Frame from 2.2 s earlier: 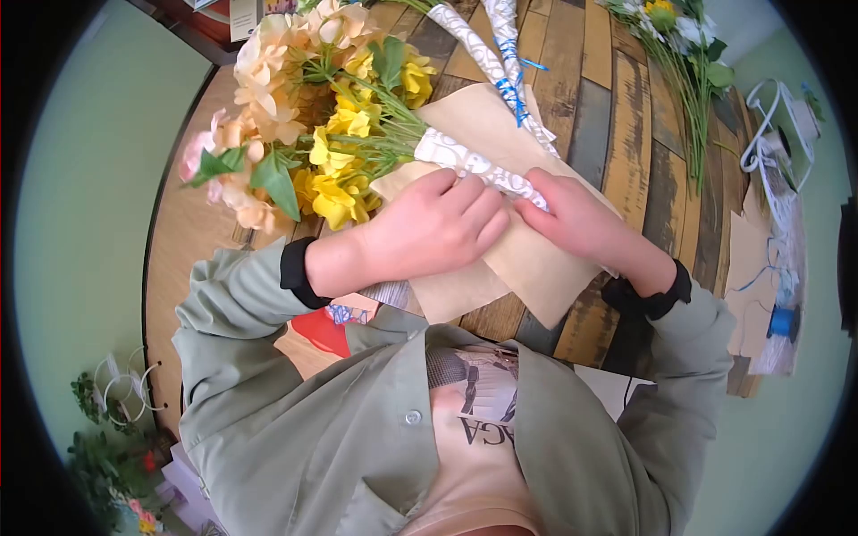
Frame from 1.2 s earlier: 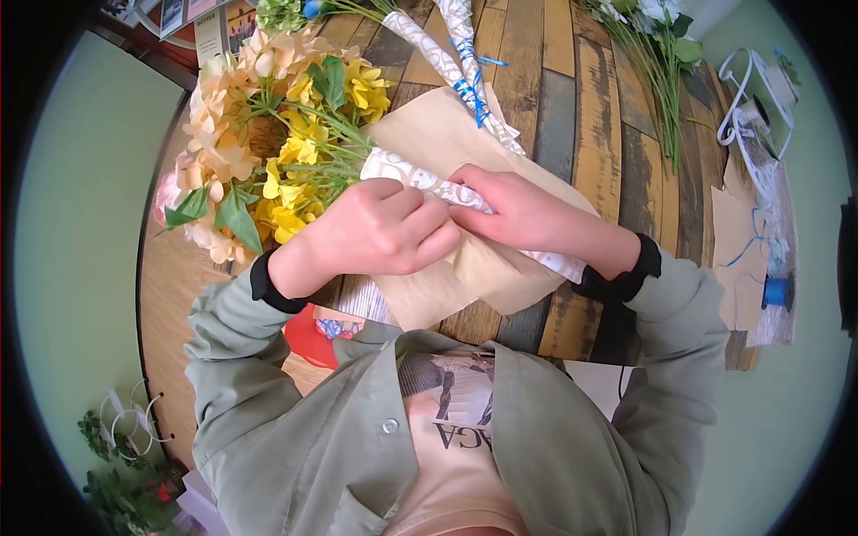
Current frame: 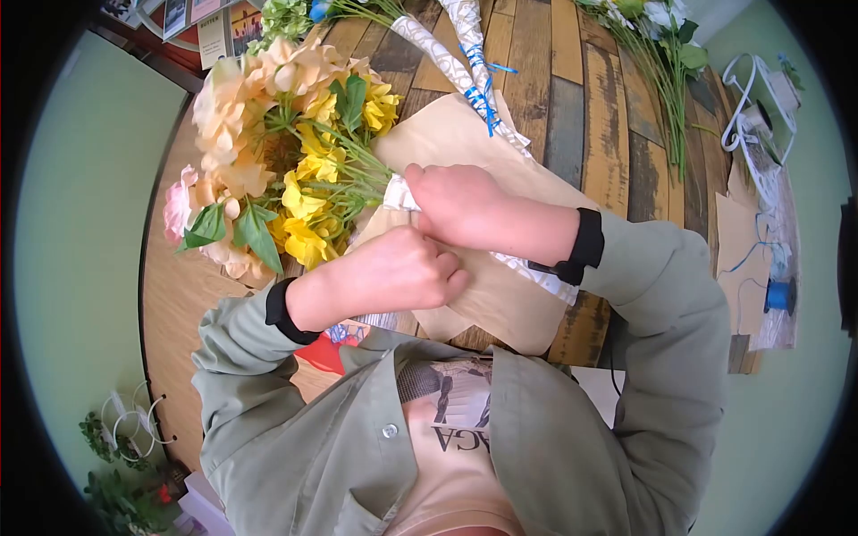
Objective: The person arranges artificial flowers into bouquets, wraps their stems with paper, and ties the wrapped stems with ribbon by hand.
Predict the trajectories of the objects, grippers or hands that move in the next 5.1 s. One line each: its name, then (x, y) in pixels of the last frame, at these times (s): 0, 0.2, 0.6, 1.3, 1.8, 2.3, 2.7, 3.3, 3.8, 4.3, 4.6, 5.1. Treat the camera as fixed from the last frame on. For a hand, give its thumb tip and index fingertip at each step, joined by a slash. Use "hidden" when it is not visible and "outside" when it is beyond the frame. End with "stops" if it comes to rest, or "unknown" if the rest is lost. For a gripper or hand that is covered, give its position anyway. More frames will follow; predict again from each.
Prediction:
peach and yellow artificial flower bouquet: (302, 163) (298, 166) (310, 162) (354, 158) (354, 156) (340, 131) (330, 136) (337, 148) (327, 144) (318, 144) (351, 147) (358, 146)
white and gold patterned wrapping paper: (463, 239) (464, 253) (495, 260) (542, 243) (518, 223) (540, 202) (547, 208) (521, 216) (512, 222) (508, 214) (527, 233) (526, 235)
left hand: (429, 278)/(429, 274) (427, 289)/(428, 285) (444, 264)/(449, 258) (514, 265)/(529, 258) (499, 274)/(512, 274) (569, 191)/(540, 165) (562, 197)/(562, 170) (478, 213)/(492, 194) (484, 229)/(486, 200) (469, 220)/(475, 194) (483, 230)/(496, 211) (482, 230)/(496, 209)
right hand: (429, 220)/(430, 192) (430, 213)/(425, 189) (441, 210)/(432, 189) (556, 267)/(559, 252) (551, 246)/(560, 235) (596, 239)/(583, 222) (595, 222)/(581, 224) (562, 247)/(565, 222) (614, 260)/(616, 241) (600, 249)/(591, 247) (617, 275)/(615, 276) (616, 261)/(609, 275)

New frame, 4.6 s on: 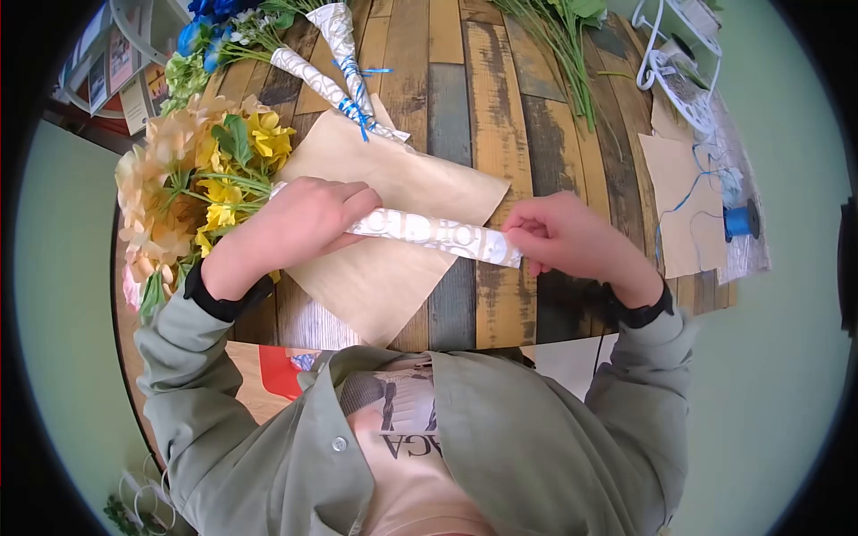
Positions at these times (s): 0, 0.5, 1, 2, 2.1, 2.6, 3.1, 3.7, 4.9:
peach and yellow artificial flower bouquet: (217, 190) (222, 188) (200, 192) (184, 195) (188, 197) (220, 208) (222, 213) (220, 210) (209, 206)
white and gold patterned wrapping paper: (399, 225) (401, 227) (380, 226) (370, 221) (381, 220) (403, 227) (402, 235) (393, 230) (414, 227)
left hand: (360, 233)/(365, 212) (357, 233)/(364, 209) (355, 239)/(357, 212) (283, 181)/(277, 172) (300, 194)/(292, 182) (393, 262)/(400, 251) (403, 279)/(410, 270) (402, 267)/(401, 269) (423, 246)/(415, 217)
right hand: (509, 243)/(512, 245) (512, 228)/(508, 245) (412, 249)/(419, 228) (412, 238)/(411, 223) (414, 235)/(415, 224) (437, 256)/(414, 248) (435, 262)/(412, 248) (439, 259)/(429, 246) (458, 254)/(456, 228)

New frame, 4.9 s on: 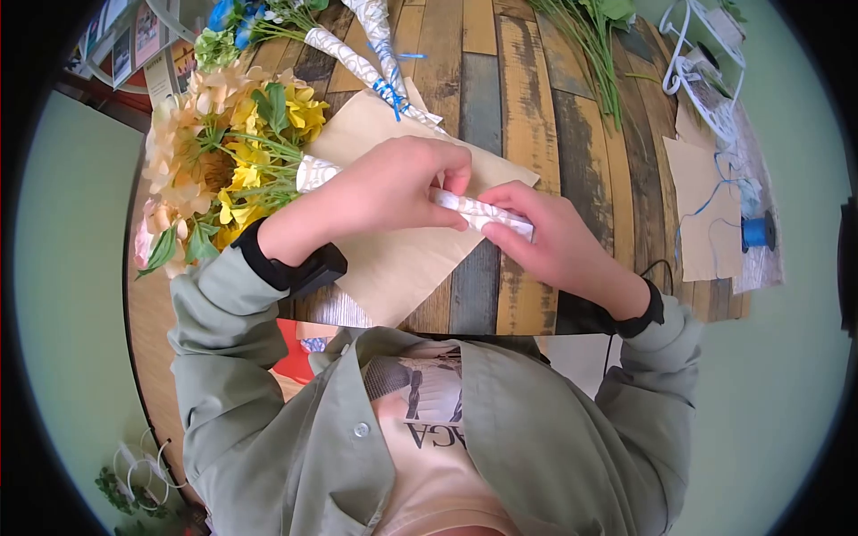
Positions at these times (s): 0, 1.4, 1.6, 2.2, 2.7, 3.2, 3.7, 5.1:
peach and yellow artificial flower bouquet: (239, 163) (263, 139) (261, 133) (249, 142) (230, 154) (227, 147) (226, 149) (223, 156)
white and gold patterned wrapping paper: (446, 201) (453, 217) (455, 215) (548, 215) (440, 189) (454, 173) (453, 189) (443, 206)
length of thin blue ribbon: (715, 192) (715, 192) (712, 212) (527, 108) (461, 127) (473, 110) (491, 170) (474, 161)
left hand: (454, 222)/(448, 191) (437, 233)/(419, 205) (440, 232)/(421, 204) (434, 213)/(441, 188) (437, 215)/(424, 193) (447, 192)/(433, 182) (439, 205)/(425, 196) (430, 223)/(417, 210)
right hand: (488, 231)/(488, 205) (687, 176)/(700, 191) (685, 219)/(693, 236) (462, 237)/(453, 221) (471, 226)/(458, 209) (475, 246)/(470, 234) (535, 154)/(536, 150) (474, 237)/(450, 252)

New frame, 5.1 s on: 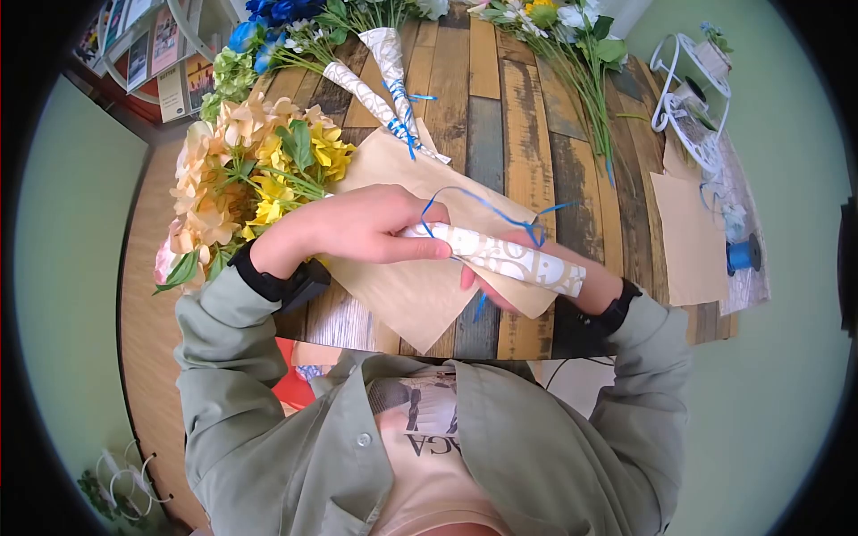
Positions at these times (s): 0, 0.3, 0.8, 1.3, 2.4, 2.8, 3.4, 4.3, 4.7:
peach and yellow artificial flower bouquet: (257, 181) (256, 181) (262, 179) (265, 184) (273, 193) (279, 194) (277, 197) (280, 206) (277, 196)
white and gold patterned wrapping paper: (456, 241) (455, 246) (462, 249) (459, 250) (469, 252) (478, 256) (444, 242) (475, 261) (466, 256)
length of thin blue ribbon: (485, 204) (504, 207) (449, 262) (444, 186) (435, 178) stops
left hand: (445, 256)/(431, 244) (445, 257)/(433, 248) (445, 257)/(437, 251) (447, 257)/(436, 253) (459, 269)/(462, 246) (462, 278)/(473, 254) (442, 280)/(452, 272) (458, 271)/(458, 262) (467, 246)/(453, 235)
right hand: (481, 269)/(458, 282) (546, 178)/(547, 188) (523, 211)/(529, 172) (479, 270)/(493, 264) (478, 264)/(478, 272) (486, 253)/(475, 264) (480, 271)/(477, 259) (481, 277)/(479, 263) (488, 265)/(485, 260)

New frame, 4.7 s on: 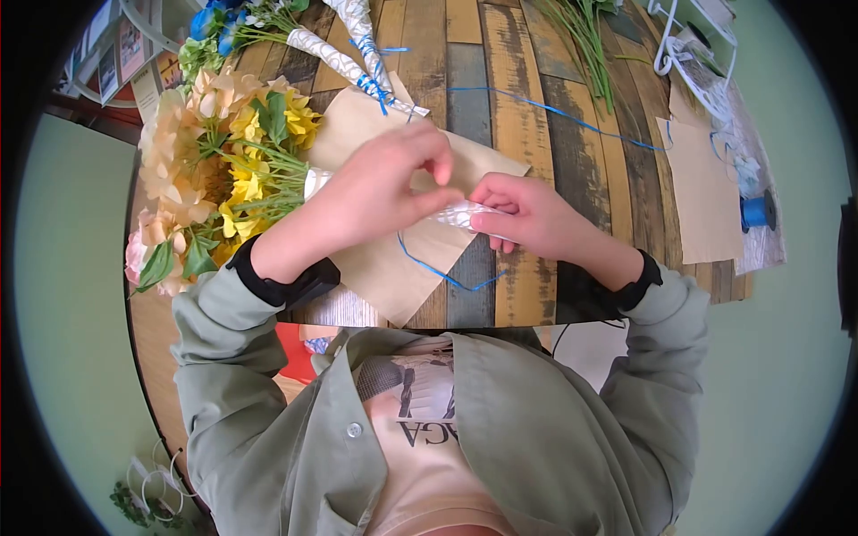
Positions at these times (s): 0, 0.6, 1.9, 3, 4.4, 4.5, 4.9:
peach and yellow artificial flower bouquet: (235, 174) (234, 177) (217, 164) stops
white and gold patterned wrapping paper: (449, 213) (421, 202) (417, 189) (430, 203) (450, 203) (449, 224) (442, 202)
length of thin blue ribbon: (463, 90) (397, 136) (425, 119) (412, 139) (441, 202) (443, 215) (434, 200)
left hand: (446, 202)/(428, 191) (405, 248)/(404, 241) (400, 204)/(396, 187) (418, 226)/(410, 194) (424, 219)/(420, 197) (420, 231)/(415, 210) (414, 215)/(407, 198)
right hand: (475, 222)/(472, 216) (470, 221)/(471, 214) (477, 204)/(478, 198) (485, 221)/(483, 204) (461, 237)/(452, 244) (483, 166)/(479, 179) (468, 251)/(459, 257)

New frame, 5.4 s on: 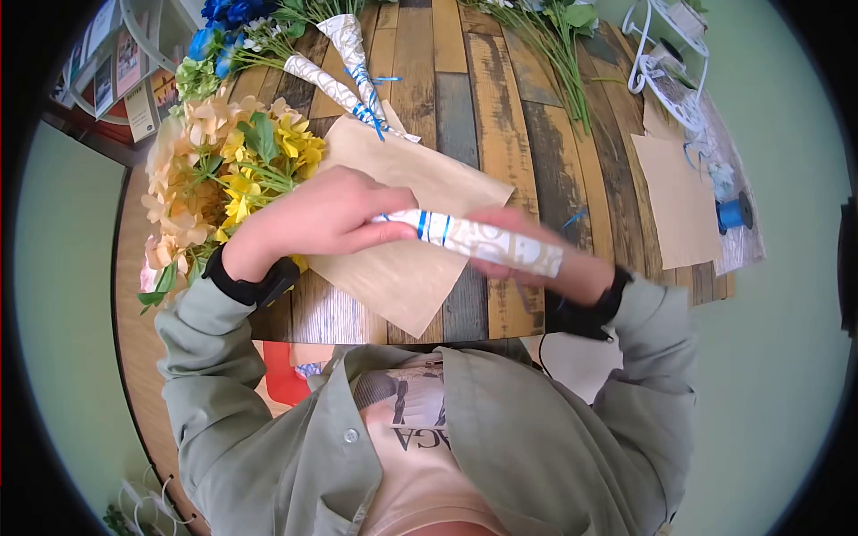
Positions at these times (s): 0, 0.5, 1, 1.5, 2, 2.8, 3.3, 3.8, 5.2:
peach and yellow artificial flower bouquet: (231, 185) (233, 184) (235, 182) (232, 185) (237, 187) (239, 208) (238, 210) (250, 210) (245, 193)
white and gold patterned wrapping paper: (436, 228) (437, 222) (435, 231) (426, 235) (433, 239) (411, 236) (409, 241) (434, 235) (452, 214)
length of thin blue ribbon: (429, 226) (436, 222) (440, 232) (438, 236) (448, 240) (439, 241) (440, 247) (455, 239) (454, 193)
left hand: (405, 232)/(402, 218) (405, 232)/(400, 213) (408, 236)/(401, 218) (417, 243)/(401, 215) (449, 224)/(439, 229) (409, 277)/(415, 259) (421, 261)/(431, 258) (435, 290)/(420, 292) (452, 204)/(449, 201)
right hand: (465, 233)/(462, 248) (447, 292)/(453, 315) (457, 254)/(449, 275) (455, 280)/(463, 278) (472, 274)/(477, 268) (458, 243)/(450, 238) (458, 213)/(461, 232) (451, 183)/(469, 199) (495, 125)/(475, 132)

